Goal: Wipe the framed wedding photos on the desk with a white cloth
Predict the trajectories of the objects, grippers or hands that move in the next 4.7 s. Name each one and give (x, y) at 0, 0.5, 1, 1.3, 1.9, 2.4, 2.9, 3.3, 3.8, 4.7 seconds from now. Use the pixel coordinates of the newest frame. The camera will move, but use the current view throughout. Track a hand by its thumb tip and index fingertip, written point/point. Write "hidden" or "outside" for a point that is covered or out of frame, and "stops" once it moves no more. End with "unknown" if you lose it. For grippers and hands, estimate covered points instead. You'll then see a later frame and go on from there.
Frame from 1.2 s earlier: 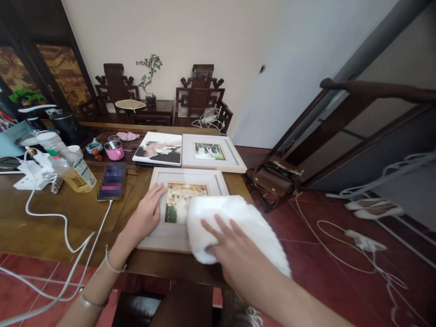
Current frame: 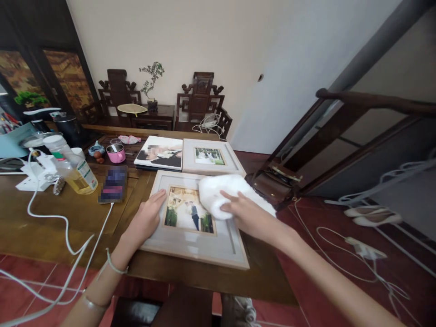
white cloth: (230, 195) (228, 194) (212, 244) (224, 173) (213, 225) (220, 210) (215, 185) (216, 226) (207, 179) (206, 182)
right hand: (246, 217)/(221, 217) (233, 216)/(212, 207) (258, 272)/(222, 274) (232, 196)/(212, 194) (218, 256)/(194, 242) (217, 233)/(197, 225) (211, 204)/(196, 194) (214, 255)/(192, 246) (202, 198)/(188, 190) (210, 194)/(192, 192)

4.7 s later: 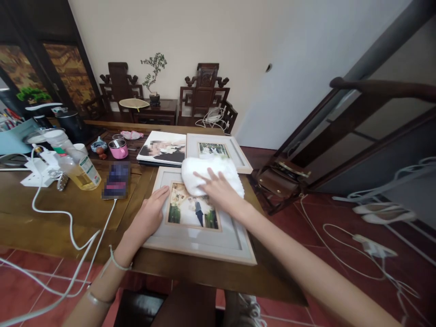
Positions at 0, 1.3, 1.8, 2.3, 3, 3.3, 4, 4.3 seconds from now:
white cloth: (211, 178) (207, 228) (191, 194) (256, 228) (208, 175) (245, 207) (228, 181) (235, 247)
left hand: (156, 208)/(172, 190) (156, 207)/(172, 191) (161, 192)/(165, 181) (161, 205)/(173, 192) (156, 208)/(173, 191) stops
right hand: (215, 190)/(197, 188) (214, 262)/(187, 250) (181, 217)/(169, 209) (261, 253)/(228, 244) (208, 190)/(192, 189) (254, 233)/(225, 228) (225, 199)/(209, 192) (247, 280)/(212, 270)

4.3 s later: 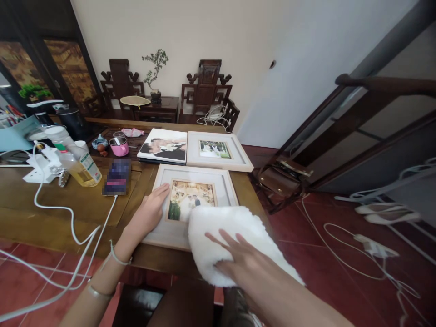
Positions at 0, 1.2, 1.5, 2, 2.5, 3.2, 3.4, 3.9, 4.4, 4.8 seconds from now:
white cloth: (233, 243) (224, 173) (226, 205) (219, 177) (212, 244) (202, 207) (211, 226) (211, 227) (226, 184) (190, 174)
right hand: (244, 276)/(210, 266) (223, 194)/(207, 186) (224, 231)/(203, 218) (216, 196)/(198, 186) (212, 283)/(187, 270) (199, 237)/(181, 225) (216, 253)/(188, 247) (206, 257)/(188, 253) (225, 205)/(206, 196) (189, 187)/(174, 184)

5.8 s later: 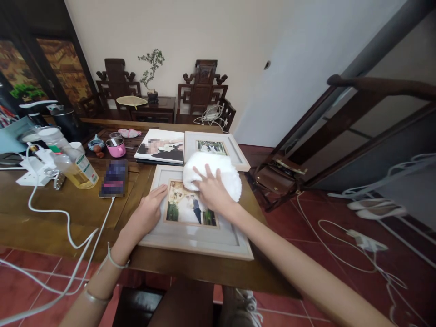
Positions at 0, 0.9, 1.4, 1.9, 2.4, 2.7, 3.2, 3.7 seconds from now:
white cloth: (211, 175) (190, 192) (252, 224) (236, 191) (203, 217) (201, 158) (227, 177) (224, 201)
left hand: (154, 205)/(170, 190) (160, 189)/(163, 176) (163, 201)/(172, 188) stops
right hand: (205, 193)/(192, 185) (174, 216)/(164, 207) (257, 254)/(228, 251) (238, 212)/(216, 205) (209, 245)/(184, 239) (197, 180)/(183, 173) (225, 192)/(208, 190) (228, 218)/(204, 209)

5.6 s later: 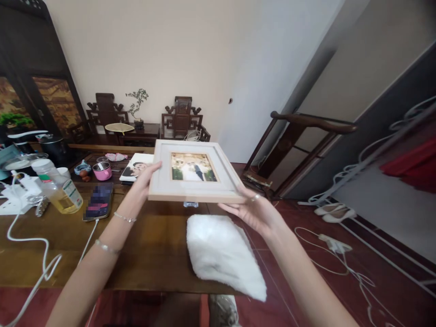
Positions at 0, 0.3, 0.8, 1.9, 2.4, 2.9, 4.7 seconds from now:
white cloth: (222, 253) (222, 253) (222, 253) (222, 253) (222, 253) (222, 253) (215, 227)
framed wedding photo with golden background: (193, 169) (221, 169) (235, 166) (201, 172) (189, 173) stops
framed wedding photo with green garden: hidden (186, 169) (192, 168) (153, 233) (154, 234) (152, 228) (145, 228)
left hand: (162, 162)/(167, 162) (179, 180)/(181, 183) (185, 173)/(182, 175) (118, 267)/(113, 255) (120, 267)/(114, 256) (117, 260)/(114, 247) (113, 264)/(112, 254)
right hand: (238, 185)/(230, 183) (256, 192)/(254, 182) (273, 191)/(270, 182) (229, 180)/(226, 174) (211, 176)/(210, 176) (215, 187)/(218, 181) (226, 215)/(233, 217)

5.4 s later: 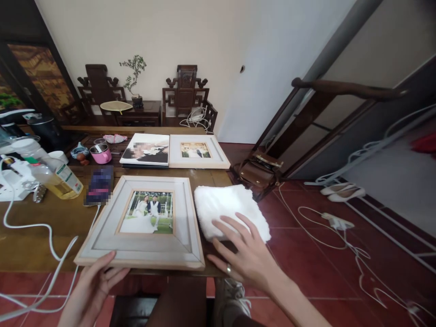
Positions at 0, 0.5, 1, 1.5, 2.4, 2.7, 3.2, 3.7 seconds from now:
white cloth: (229, 212) (237, 186) (215, 180) (229, 172) (204, 182) (202, 182) (207, 208) (210, 203)
framed wedding photo with green garden: (148, 214) (152, 215) (162, 213) (172, 210) stops
left hand: (116, 257)/(111, 251) (122, 258)/(116, 251) (134, 256)/(126, 239) (143, 245)/(153, 244) (137, 211)/(154, 195) (140, 210)/(154, 193) (142, 206)/(155, 193) (140, 206)/(153, 188)
right hand: (216, 244)/(216, 240) (257, 181)/(249, 176) (224, 171)/(229, 173) (235, 169)/(238, 157) (219, 200)/(199, 190) (204, 202)/(188, 195) (216, 233)/(191, 220) (215, 226)/(195, 218)

